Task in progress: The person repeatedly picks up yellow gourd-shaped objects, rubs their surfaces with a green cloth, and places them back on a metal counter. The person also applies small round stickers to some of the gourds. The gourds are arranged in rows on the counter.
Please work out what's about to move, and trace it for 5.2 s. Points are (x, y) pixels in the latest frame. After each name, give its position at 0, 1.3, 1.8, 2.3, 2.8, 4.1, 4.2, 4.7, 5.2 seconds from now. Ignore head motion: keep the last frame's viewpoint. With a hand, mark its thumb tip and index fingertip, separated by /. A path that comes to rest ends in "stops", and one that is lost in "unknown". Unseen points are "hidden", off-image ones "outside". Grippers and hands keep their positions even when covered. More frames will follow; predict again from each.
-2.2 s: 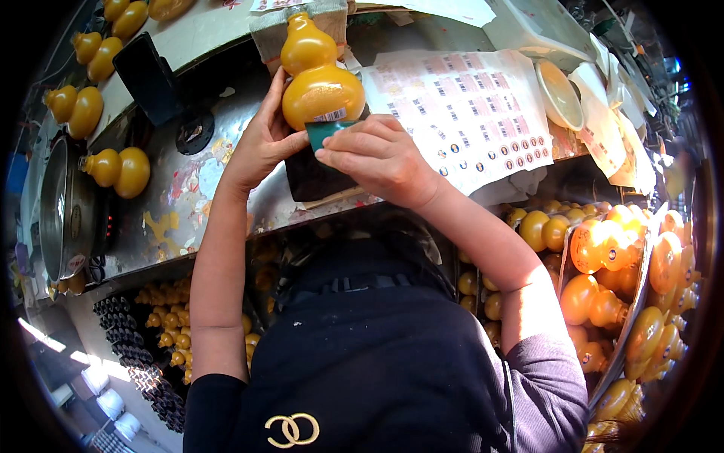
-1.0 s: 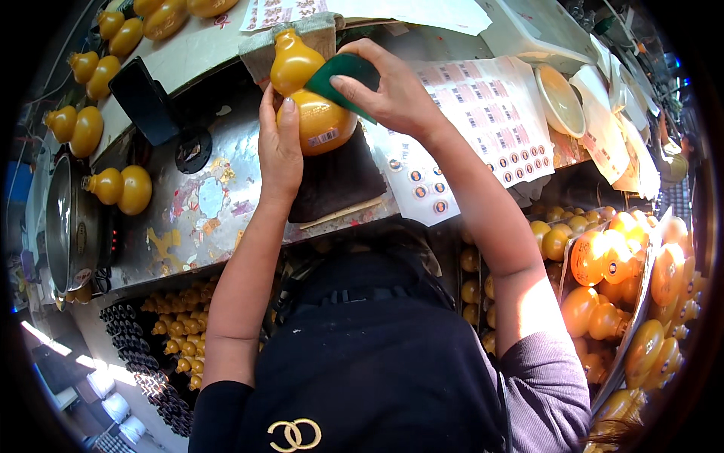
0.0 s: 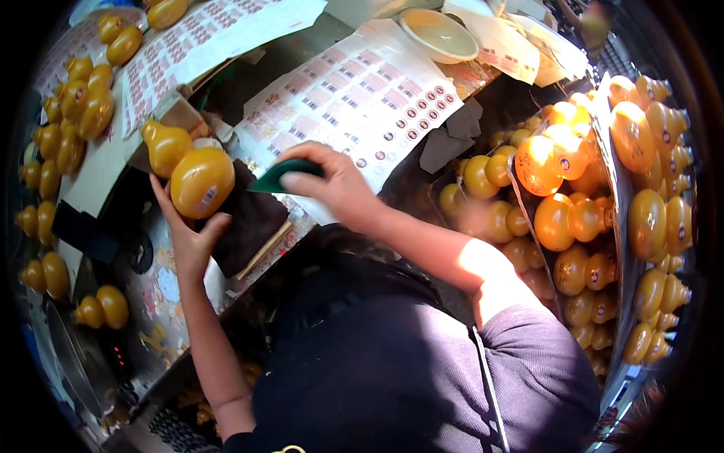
green squeegee card: (283, 178) (327, 79) (298, 133) (300, 262) (299, 264) (288, 203) stops
gold lettering decal: hidden (269, 28) (245, 80) (196, 186) (193, 193) (204, 184) stops
left hand: (211, 199)/(157, 173) (233, 205)/(182, 177) (231, 211)/(173, 180) (229, 214)/(171, 185) (228, 219)/(163, 192) (200, 207)/(178, 180) stops
right hand: (293, 187)/(282, 171) (298, 47)/(285, 23) (250, 92)/(248, 95) (231, 248)/(201, 186) (222, 253)/(195, 198) (218, 185)/(220, 168) (218, 186)/(220, 168) (219, 186)/(223, 164) (217, 185)/(227, 162)

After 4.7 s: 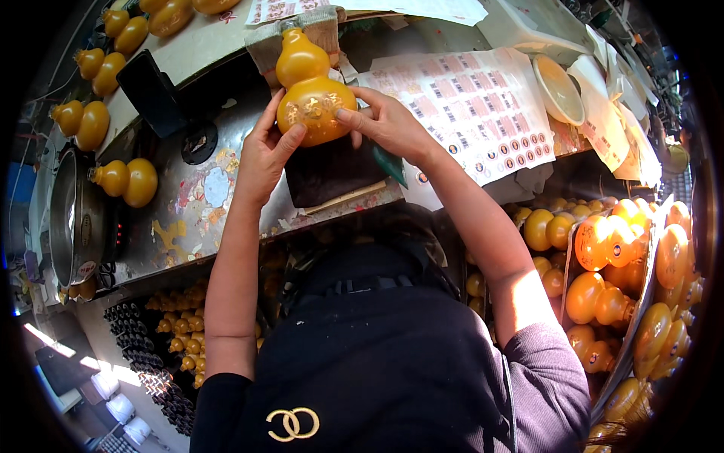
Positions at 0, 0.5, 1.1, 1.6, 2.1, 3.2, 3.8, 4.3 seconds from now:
green squeegee card: (390, 165) (386, 166) (384, 165) (389, 139) (341, 142) (396, 142) (379, 144) (388, 152)
left hand: (305, 125)/(286, 91) (304, 125)/(287, 92) (301, 123)/(288, 93) (300, 122)/(286, 92) (309, 113)/(282, 78) (305, 107)/(282, 79) (286, 104)/(288, 88) (285, 107)/(283, 87)
right hand: (336, 116)/(339, 99) (335, 114)/(342, 99) (336, 115)/(345, 105) (381, 87)/(365, 99) (341, 147)/(356, 131) (375, 79)/(372, 105) (335, 89)/(339, 104) (346, 107)/(337, 98)

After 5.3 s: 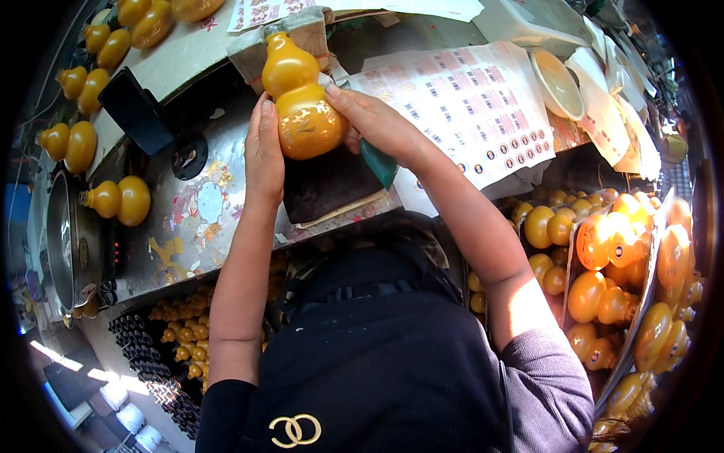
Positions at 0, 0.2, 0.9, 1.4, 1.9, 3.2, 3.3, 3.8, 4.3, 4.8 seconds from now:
green squeegee card: (379, 163) (378, 163) (377, 159) (385, 106) (313, 82) (348, 101) (350, 95) (360, 108) (377, 112) (281, 172)
left hand: (263, 103)/(277, 88) (251, 107)/(266, 91) (275, 98)/(284, 88) (259, 107)/(277, 90) (267, 111)/(274, 88) (264, 92)/(281, 80) (265, 92)/(283, 81) (265, 83)/(285, 76) (276, 80)/(293, 76) (278, 78)/(297, 77)
right hand: (327, 91)/(323, 112) (336, 90)/(327, 109) (321, 89)/(320, 115) (409, 67)/(378, 76) (310, 84)/(304, 55) (342, 96)/(354, 76) (340, 92)/(352, 74) (359, 103)/(376, 86) (364, 114)/(381, 88) (303, 182)/(270, 170)

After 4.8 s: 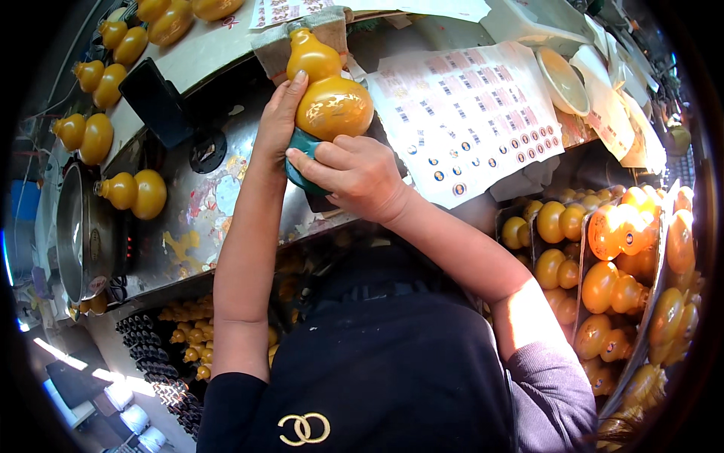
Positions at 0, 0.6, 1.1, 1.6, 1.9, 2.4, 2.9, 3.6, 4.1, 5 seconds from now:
yellow gourd-shaped bottle: (326, 89) (324, 92) (324, 94) (315, 95) (310, 96) (324, 97) stops
green squeegee card: (305, 161) (336, 60) (375, 60) (515, 199) (501, 193) (485, 121) (386, 50) (388, 107) stops
gold lettering decal: (335, 108) (332, 111) (333, 112) (324, 114) (319, 115) (331, 116) stops
small round logo sticker: hidden hidden hidden (517, 159) (514, 159) (435, 69) (314, 61) (312, 68) stops
left hand: (301, 72)/(319, 73) (287, 79)/(305, 72) (288, 99)/(288, 80) (286, 128)/(267, 99) (270, 130)/(259, 103) (290, 68)/(295, 68) (287, 64)/(306, 64) (305, 72)/(306, 62) (303, 69)/(309, 61) (303, 68)/(312, 60)
right hand: (326, 172)/(295, 157) (331, 68)/(331, 45) (370, 52)/(368, 48) (529, 169)/(524, 173) (514, 164)/(508, 168) (441, 71)/(447, 78) (317, 54)/(320, 48) (318, 65)/(328, 68) stops

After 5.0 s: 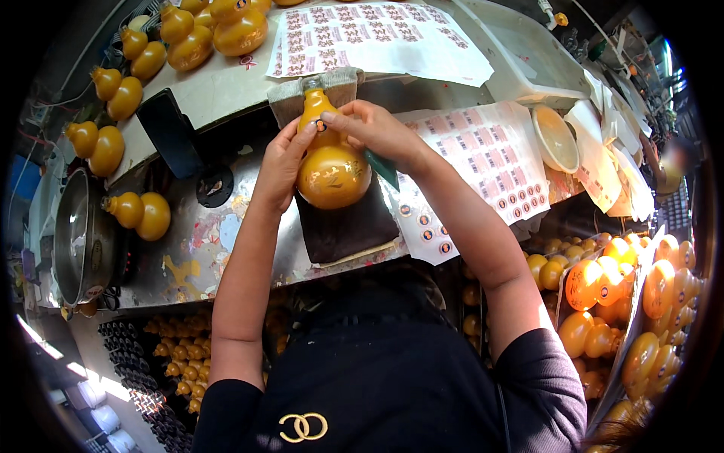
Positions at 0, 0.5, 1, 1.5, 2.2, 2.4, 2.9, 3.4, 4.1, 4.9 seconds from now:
left hand: (313, 125)/(321, 115) (315, 127)/(322, 118) (313, 121)/(321, 116) (310, 124)/(325, 119) (308, 109)/(321, 113) (312, 113)/(325, 121) (309, 111)/(323, 113) (308, 111)/(324, 120) (320, 131)/(320, 114) (303, 109)/(325, 115)
right hand: (324, 121)/(335, 123) (327, 118)/(333, 122) (326, 119)/(335, 127) (322, 126)/(334, 126) (324, 120)/(334, 126) (325, 120)/(333, 124) (328, 109)/(334, 127) (322, 121)/(336, 127) (316, 114)/(337, 128) (329, 140)/(335, 129)

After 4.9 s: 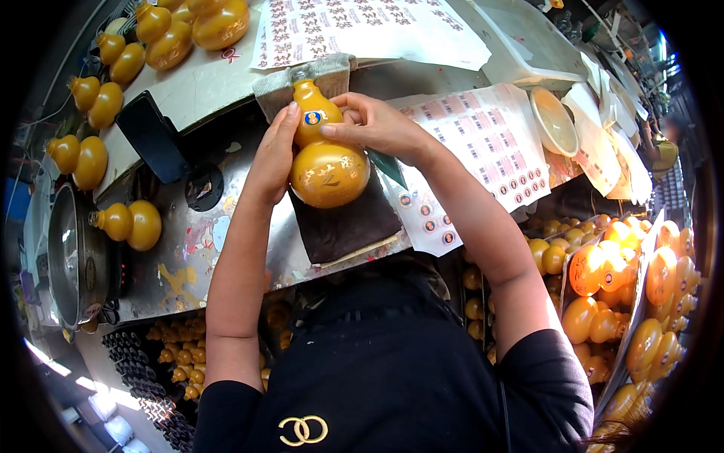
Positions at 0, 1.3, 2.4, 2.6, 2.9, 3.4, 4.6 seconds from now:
left hand: (292, 100)/(315, 105) (301, 98)/(320, 105) (273, 95)/(322, 103) (264, 98)/(320, 102) (271, 97)/(324, 101) (309, 111)/(317, 108) (300, 110)/(316, 105)
right hand: (323, 132)/(328, 119) (317, 106)/(326, 119) (324, 91)/(328, 119) (307, 113)/(328, 118) (317, 114)/(323, 120) (321, 106)/(323, 116) (321, 105)/(323, 118)

